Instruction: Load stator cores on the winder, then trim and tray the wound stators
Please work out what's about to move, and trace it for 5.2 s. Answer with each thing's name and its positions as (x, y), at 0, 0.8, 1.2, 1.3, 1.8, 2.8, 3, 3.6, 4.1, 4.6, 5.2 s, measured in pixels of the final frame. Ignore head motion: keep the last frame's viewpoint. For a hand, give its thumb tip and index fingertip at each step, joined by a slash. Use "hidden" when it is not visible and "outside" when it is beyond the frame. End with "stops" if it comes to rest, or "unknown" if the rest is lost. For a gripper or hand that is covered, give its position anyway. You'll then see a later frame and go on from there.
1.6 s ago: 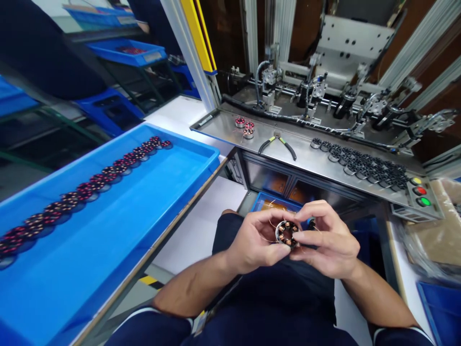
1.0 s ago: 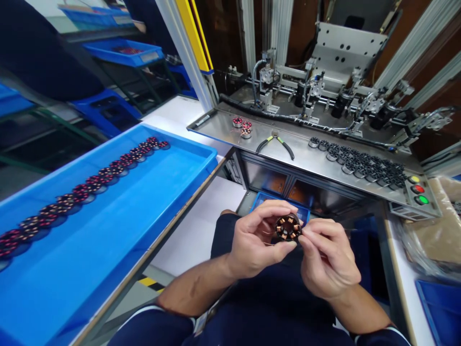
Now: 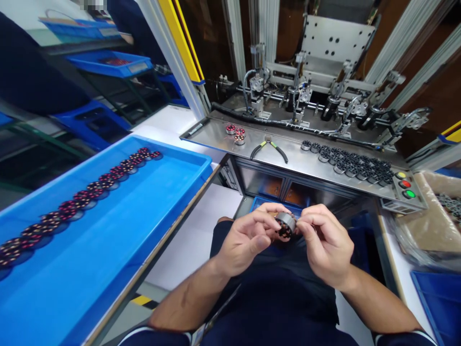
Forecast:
copper-wound stator: (285, 226) (287, 234) (286, 234) (287, 234) (290, 239) (281, 247) (291, 253) (275, 242) (278, 238) (287, 236) (281, 213)
left hand: (270, 242)/(277, 230) (293, 257)/(279, 225) (293, 254)/(287, 223) (289, 251)/(286, 225) (285, 239)/(295, 240) (256, 242)/(281, 222) (279, 239)/(296, 257) (271, 219)/(298, 258) (268, 208)/(301, 246) (289, 259)/(285, 217) (276, 227)/(276, 207)
right hand: (302, 221)/(298, 231) (300, 225)/(299, 241) (296, 225)/(296, 239) (296, 225)/(296, 239) (307, 241)/(301, 245) unknown

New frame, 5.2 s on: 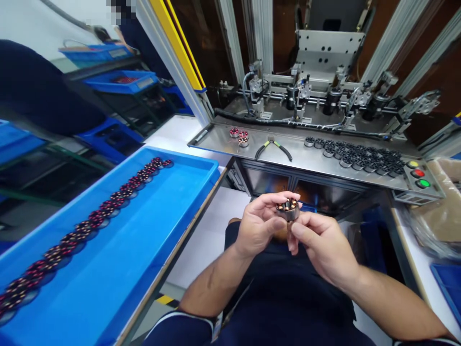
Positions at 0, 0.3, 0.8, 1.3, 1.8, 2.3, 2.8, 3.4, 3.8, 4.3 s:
copper-wound stator: (288, 210) (297, 224) (301, 220) (290, 216) (266, 221) (217, 273) outside (269, 234) (267, 224) (232, 217)
left hand: (285, 224)/(283, 205) (295, 246)/(295, 220) (313, 235)/(310, 208) (286, 218)/(296, 208) (265, 221)/(271, 208) unknown
right hand: (295, 227)/(295, 242) (318, 226)/(287, 233) (318, 232)/(319, 208) (302, 219)/(304, 227) (278, 224)/(278, 233) outside outside (289, 239)/(279, 243) (281, 240)/(283, 222) (277, 151)/(281, 144)

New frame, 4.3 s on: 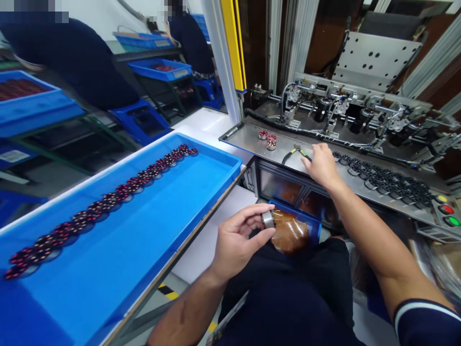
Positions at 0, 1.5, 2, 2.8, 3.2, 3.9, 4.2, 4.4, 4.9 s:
copper-wound stator: (268, 220) (306, 229) (305, 228) (307, 233) (307, 237) (305, 234) (307, 236) stops
green and black cutting pliers: (298, 154) (320, 271) (319, 269) (318, 272) (317, 269) (324, 281) (322, 274) (321, 272) (326, 260)
left hand: (274, 232)/(268, 211) (314, 241)/(309, 219) (312, 238)/(307, 218) (308, 236)/(308, 224) (307, 238)/(310, 228) (302, 243)/(311, 233) (304, 243)/(314, 234) (303, 247)/(315, 236) (307, 251)/(314, 241)
right hand: (305, 162)/(310, 155) (322, 289)/(315, 249) (319, 284)/(316, 248) (322, 286)/(314, 249) (319, 282)/(313, 244) (328, 297)/(319, 255) (328, 296)/(320, 252) (326, 292)/(317, 247) (328, 278)/(321, 240)

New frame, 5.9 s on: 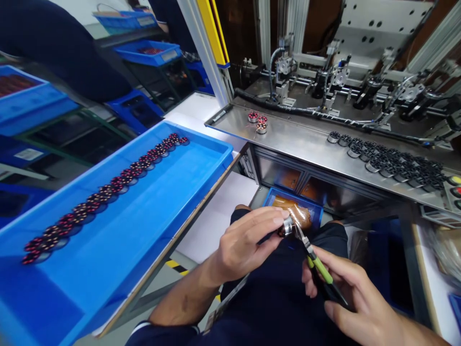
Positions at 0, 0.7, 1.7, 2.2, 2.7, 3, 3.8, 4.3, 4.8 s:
copper-wound stator: (286, 227) (274, 222) (198, 182) (175, 147) stops
green and black cutting pliers: (317, 262) (329, 250) (301, 134) (294, 136) (291, 134) (293, 135) (298, 136) stops
copper-wound stator: (261, 127) (261, 127) (261, 127) (261, 127) (261, 127) (261, 127) (273, 174) (284, 221) (289, 216)
left hand: (279, 234)/(288, 220) (275, 239)/(263, 201) (206, 188)/(195, 171) (181, 141)/(175, 139) (197, 126)/(189, 119) (259, 124)/(257, 122) (274, 185)/(262, 146) (291, 250)/(268, 201) (291, 240)/(275, 192)
right hand: (323, 304)/(315, 250) (328, 279)/(321, 235) (299, 144)/(301, 131) (290, 139)/(295, 132) (290, 140)/(293, 132) (291, 141)/(293, 134) (281, 171)/(286, 186) (313, 270)/(310, 267) (299, 282)/(295, 263)

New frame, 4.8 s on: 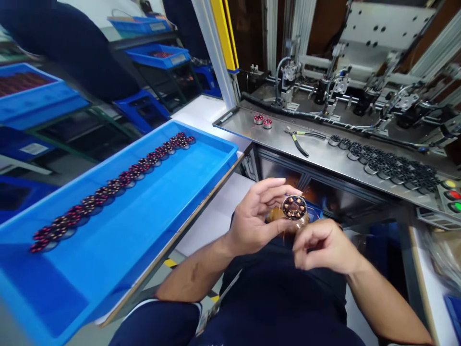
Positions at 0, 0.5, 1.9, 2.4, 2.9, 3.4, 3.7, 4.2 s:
copper-wound stator: (294, 208) (296, 215) (296, 223) (298, 226) (296, 219) (298, 221) (298, 227) (298, 226)
left hand: (295, 228)/(283, 182) (300, 234)/(290, 186) (302, 234)/(305, 214) (302, 238)/(308, 216) (306, 233)/(303, 208) (307, 238)/(307, 209) (304, 247)/(306, 219) (305, 239)/(307, 214)
right hand: (302, 265)/(298, 251) (307, 237)/(315, 250) (307, 225)/(309, 234) (311, 219)/(312, 225) (308, 230)/(309, 230) (316, 225)/(315, 233) (315, 235)/(313, 226) (314, 239)/(314, 244)

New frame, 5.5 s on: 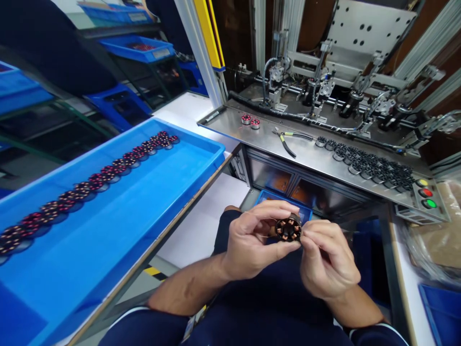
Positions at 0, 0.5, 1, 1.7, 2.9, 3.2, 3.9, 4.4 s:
copper-wound stator: (290, 230) (289, 222) (288, 222) (291, 220) (290, 223) (289, 231) (293, 232) (299, 223)
left hand: (302, 251)/(293, 220) (281, 235)/(293, 222) (274, 242)/(276, 230) (275, 239)/(289, 215) (288, 249)/(284, 219) (278, 205)/(305, 252) (294, 222)/(314, 233) (300, 247)/(306, 218)
right hand: (303, 238)/(301, 235) (304, 223)/(301, 231) (304, 216)/(301, 228) (309, 224)/(305, 230) (308, 227)/(301, 231) (306, 228)/(301, 239) (318, 227)/(317, 241) (324, 218)/(321, 230)

